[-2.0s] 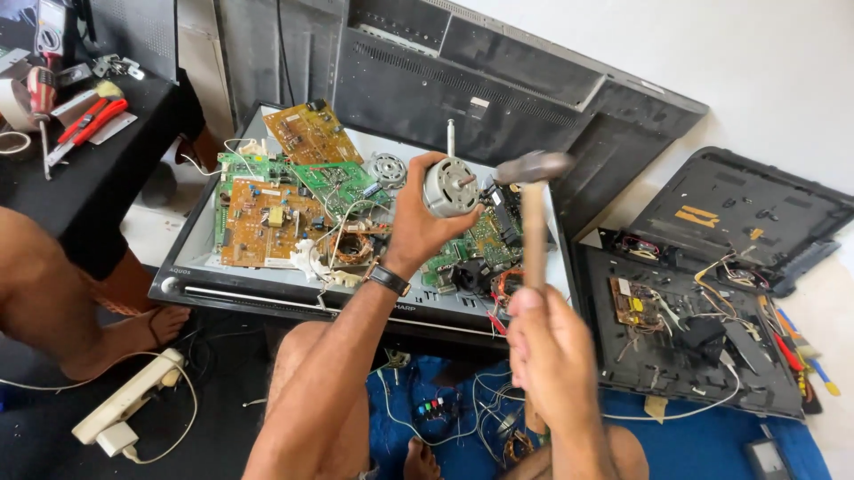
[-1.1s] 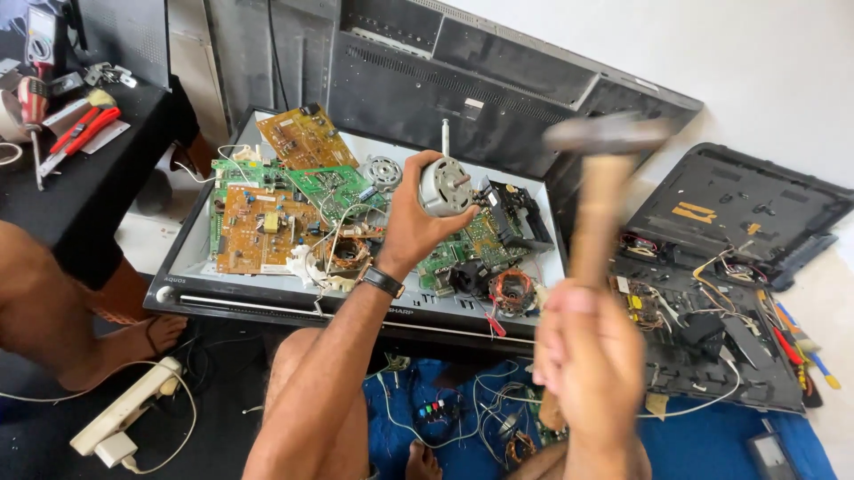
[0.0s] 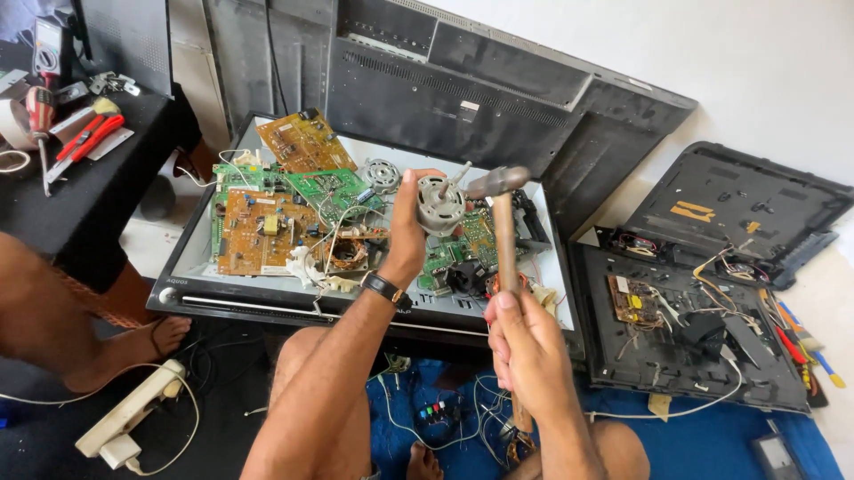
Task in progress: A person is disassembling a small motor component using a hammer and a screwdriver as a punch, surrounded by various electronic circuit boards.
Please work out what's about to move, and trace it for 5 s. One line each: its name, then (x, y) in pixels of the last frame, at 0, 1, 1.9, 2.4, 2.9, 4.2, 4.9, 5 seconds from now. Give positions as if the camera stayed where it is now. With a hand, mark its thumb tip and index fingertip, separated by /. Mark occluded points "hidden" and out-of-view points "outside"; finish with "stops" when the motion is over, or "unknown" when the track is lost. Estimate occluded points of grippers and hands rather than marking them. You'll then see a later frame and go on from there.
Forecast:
ball-peen hammer with wooden handle: (507, 264) (754, 402) (552, 274) (516, 275) (476, 282) (525, 273) (655, 342) (468, 284)
round metal motor end housing: (440, 204) (446, 213) (437, 196) (422, 192) (427, 202) (437, 208) (440, 201) (422, 200)
left hand: (408, 176)/(443, 174) (424, 184)/(451, 184) (414, 174)/(436, 177) (392, 171)/(415, 172) (415, 169)/(435, 173) (409, 177)/(441, 178) (409, 175)/(444, 175) (398, 175)/(432, 176)
right hand: (505, 301)/(488, 319) (633, 367)/(624, 369) (546, 332)/(516, 342) (510, 311)/(485, 328) (472, 308)/(464, 334) (506, 314)/(490, 333) (601, 366)/(603, 386) (463, 316)/(458, 344)

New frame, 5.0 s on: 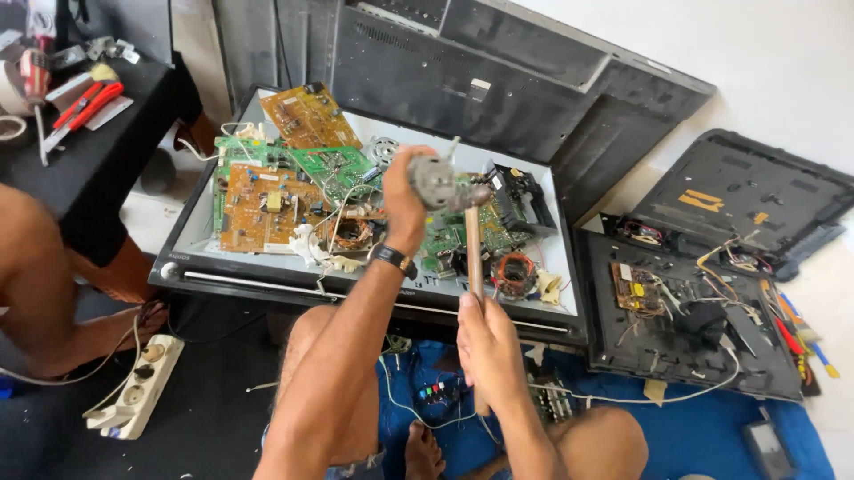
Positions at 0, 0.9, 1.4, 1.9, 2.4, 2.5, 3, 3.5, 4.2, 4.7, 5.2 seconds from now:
ball-peen hammer with wooden handle: (475, 267) (473, 232) (496, 257) (543, 289) (540, 300) (542, 301) (547, 304) (550, 309) (605, 344) (604, 348) (565, 279)
round metal motor end housing: (431, 180) (419, 178) (412, 164) (427, 167) (432, 168) (433, 169) (437, 183) (452, 174) (449, 185) (437, 214) (422, 202)
motor rotor with steel shaft: hidden (432, 207) (455, 229) (503, 260) (501, 270) (501, 273) (507, 276) (509, 282) (557, 311) (545, 319) (503, 251)
left hand: (408, 153)/(441, 155) (369, 156)/(438, 157) (369, 159)/(421, 163) (391, 157)/(447, 160) (396, 160)/(462, 170) (393, 159)/(463, 170) (408, 167)/(456, 175) (454, 178)/(471, 184) (453, 193)/(448, 170) (439, 238)/(420, 219) (502, 237)/(510, 248)
right hand: (469, 298)/(462, 326) (454, 253)/(452, 245) (474, 282)/(463, 271) (518, 319)/(502, 303) (518, 330)/(500, 314) (519, 331)/(500, 316) (523, 333)/(505, 319) (525, 341)/(508, 327) (561, 384)/(543, 360) (550, 387)/(544, 359) (544, 308)/(526, 292)

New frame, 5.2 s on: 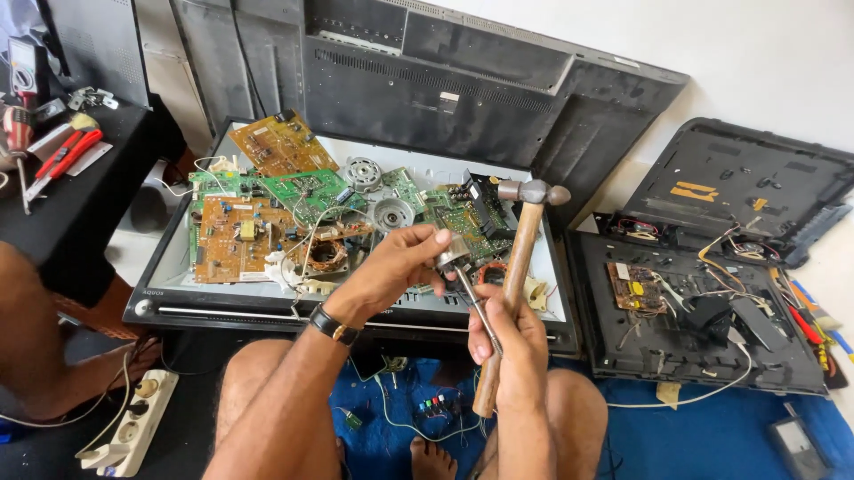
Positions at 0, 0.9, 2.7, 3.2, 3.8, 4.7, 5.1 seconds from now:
ball-peen hammer with wooden handle: (516, 273) (473, 226) (608, 460) (495, 276) (441, 272) (444, 307) (446, 331)
motor rotor with steel shaft: (451, 252) (424, 276) (404, 244) (392, 229) (368, 229) (413, 250) (423, 257)
left hand: (444, 238)/(457, 249) (439, 294)/(435, 275) (411, 251)/(410, 236) (416, 239)/(408, 234) (346, 197)/(385, 225) (411, 232)/(418, 243) (419, 228)/(445, 254)
right hand: (498, 304)/(481, 290) (476, 273)/(470, 262) (413, 440)/(422, 440) (499, 313)/(485, 322) (455, 289)/(470, 281) (415, 266)/(419, 262) (443, 267)/(426, 287)

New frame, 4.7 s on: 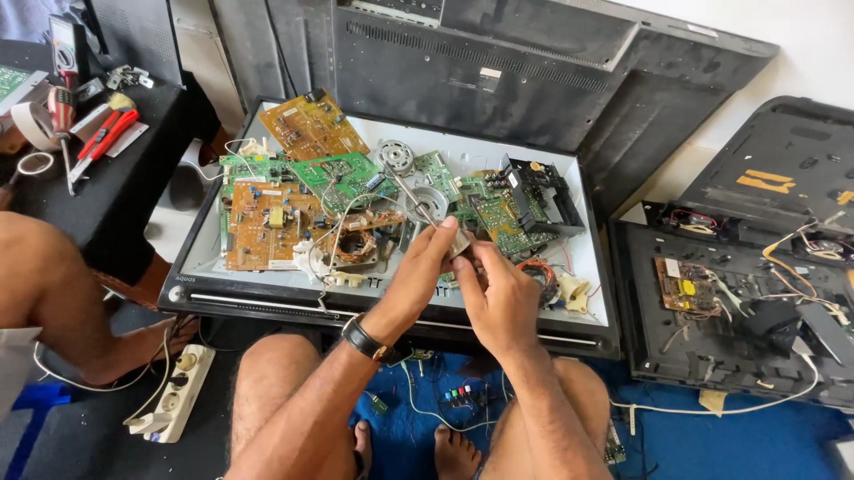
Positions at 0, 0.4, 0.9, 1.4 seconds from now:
ball-peen hammer with wooden handle: (489, 312) (492, 344) stops
motor rotor with steel shaft: (454, 240) (464, 249) (462, 242) (476, 247)
left hand: (453, 222)/(458, 231) (464, 220)/(491, 248) (439, 223)/(481, 224) (466, 245)/(464, 232)
right hand: (456, 259)/(461, 254) (484, 258)/(464, 279) (479, 258)/(462, 266) (489, 263)/(478, 259)

